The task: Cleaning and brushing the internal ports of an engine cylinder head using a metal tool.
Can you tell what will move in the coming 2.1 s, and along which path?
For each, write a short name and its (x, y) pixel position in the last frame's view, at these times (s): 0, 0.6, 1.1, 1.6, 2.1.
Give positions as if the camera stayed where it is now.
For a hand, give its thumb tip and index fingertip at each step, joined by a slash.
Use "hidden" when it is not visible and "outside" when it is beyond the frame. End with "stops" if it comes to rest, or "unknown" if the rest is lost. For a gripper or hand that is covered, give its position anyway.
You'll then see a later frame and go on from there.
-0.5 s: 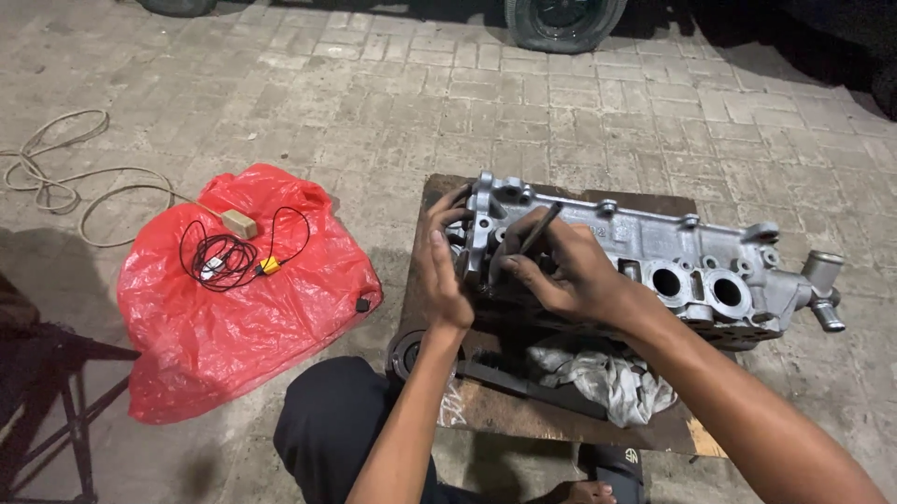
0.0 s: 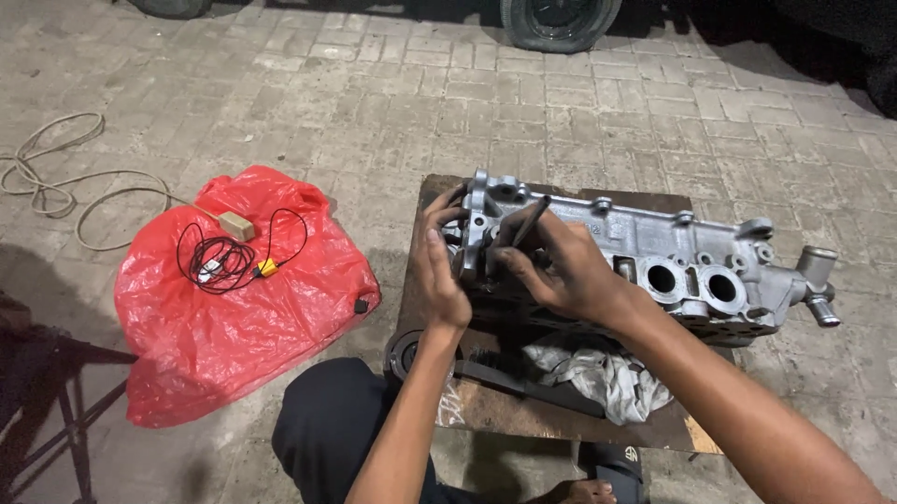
slim metal hand tool: (524, 231) (526, 237) (510, 248) (598, 171) (632, 315)
right hand: (499, 249)/(495, 238) (493, 248)/(501, 242) (484, 266)/(489, 257) (581, 164)/(579, 162) (573, 254)/(548, 271)

